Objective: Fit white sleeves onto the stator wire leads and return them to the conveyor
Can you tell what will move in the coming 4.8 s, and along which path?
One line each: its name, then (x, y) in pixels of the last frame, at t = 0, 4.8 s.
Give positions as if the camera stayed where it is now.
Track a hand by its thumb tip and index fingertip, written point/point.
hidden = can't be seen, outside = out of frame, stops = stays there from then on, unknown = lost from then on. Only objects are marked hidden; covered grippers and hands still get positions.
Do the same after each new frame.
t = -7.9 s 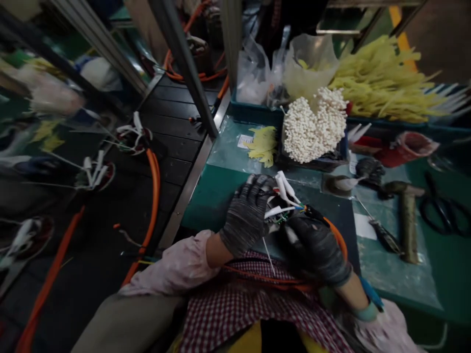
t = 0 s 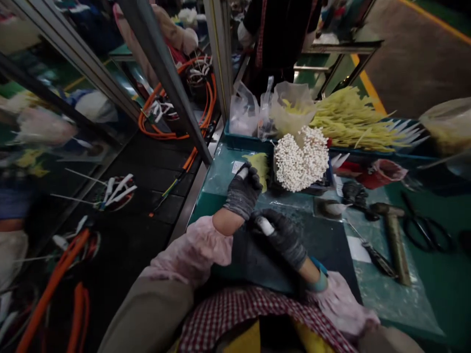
right hand: (257, 215)/(250, 216) (281, 224)/(278, 221)

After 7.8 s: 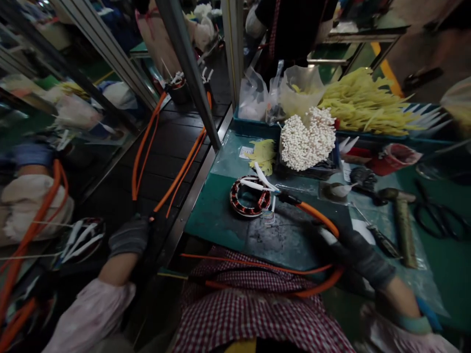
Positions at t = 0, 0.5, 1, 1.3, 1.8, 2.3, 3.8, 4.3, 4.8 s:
stator with orange cable and white sleeves: (249, 197) (252, 203) (257, 204) (256, 204) (259, 203) (273, 199) (255, 198) stops
curved yellow insulation piece: hidden hidden hidden hidden hidden hidden (264, 147) (254, 135) (265, 213)
right hand: (321, 228)/(312, 217) (256, 203)/(249, 204) (252, 196)/(258, 203) (268, 206)/(267, 208) (305, 228)/(295, 224) (297, 233)/(287, 228) (264, 215)/(262, 206) unknown

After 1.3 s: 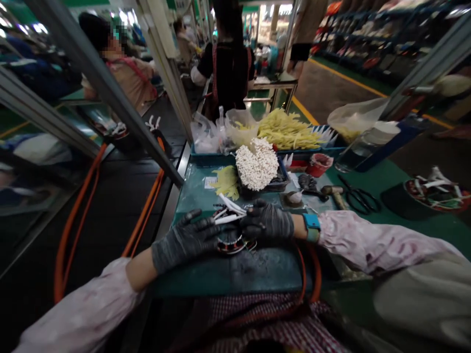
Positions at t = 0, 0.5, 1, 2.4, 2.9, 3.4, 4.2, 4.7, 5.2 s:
stator with orange cable and white sleeves: (230, 234) (232, 235) (243, 227) (226, 231) (227, 231) (229, 231) (228, 237) (232, 255) (242, 255)
curved yellow insulation piece: hidden hidden hidden (226, 175) (211, 171) (241, 243) hidden hidden hidden
left hand: (214, 238)/(218, 243) (246, 243)/(258, 243) (262, 229)/(267, 218) (233, 174)/(224, 177) (205, 194)/(210, 181) (231, 266)/(239, 241) (227, 257)/(230, 212) unknown
right hand: (243, 233)/(243, 235) (279, 245)/(269, 245) (272, 255)/(262, 253) (239, 246)/(234, 238) unknown

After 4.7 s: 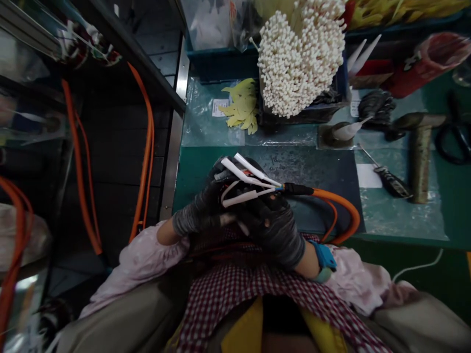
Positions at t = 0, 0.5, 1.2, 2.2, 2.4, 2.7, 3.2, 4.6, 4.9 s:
stator with orange cable and white sleeves: (241, 194) (251, 200) (254, 203) (271, 194) (271, 187) (247, 165) stops
white cable tie: hidden hidden hidden hidden hidden hidden hidden (265, 196) (259, 185)
right hand: (241, 211)/(230, 206) (267, 207)/(258, 195) (266, 206)/(262, 187) (280, 198)/(282, 170) (274, 190)/(280, 161) (261, 171)/(255, 167) (315, 122)/(306, 114) (277, 219)/(268, 213) (251, 170)/(251, 166)

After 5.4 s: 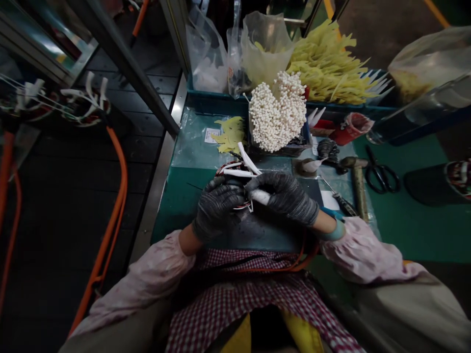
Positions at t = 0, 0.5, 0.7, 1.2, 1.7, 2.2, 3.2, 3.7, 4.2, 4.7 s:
stator with orange cable and white sleeves: (237, 188) (238, 188) (238, 188) (239, 188) (234, 186) (232, 195) (231, 194) (233, 193) (234, 193) (230, 195)
white cable tie: (251, 204) (251, 197) (251, 195) (249, 205) (248, 204) (250, 197) (255, 182) (260, 183) (261, 182) (264, 181)
white cable tie: hidden hidden hidden hidden hidden hidden (257, 136) (253, 222) (241, 232) (240, 188)
left hand: (247, 202)/(248, 201) (246, 204)/(247, 202) (246, 202)/(246, 203) (244, 201)/(245, 204) (227, 200)/(241, 199) (211, 208)/(221, 207) (238, 215)/(228, 213) (233, 216)/(231, 212) stops
right hand: (247, 191)/(244, 191) (249, 214)/(244, 214) (253, 231)/(244, 236) (247, 225)/(239, 227) (246, 180)/(243, 160) (247, 156)/(244, 142) (267, 128)/(260, 124) (291, 211)/(290, 215) (252, 267)/(239, 265) (235, 195)/(226, 197)

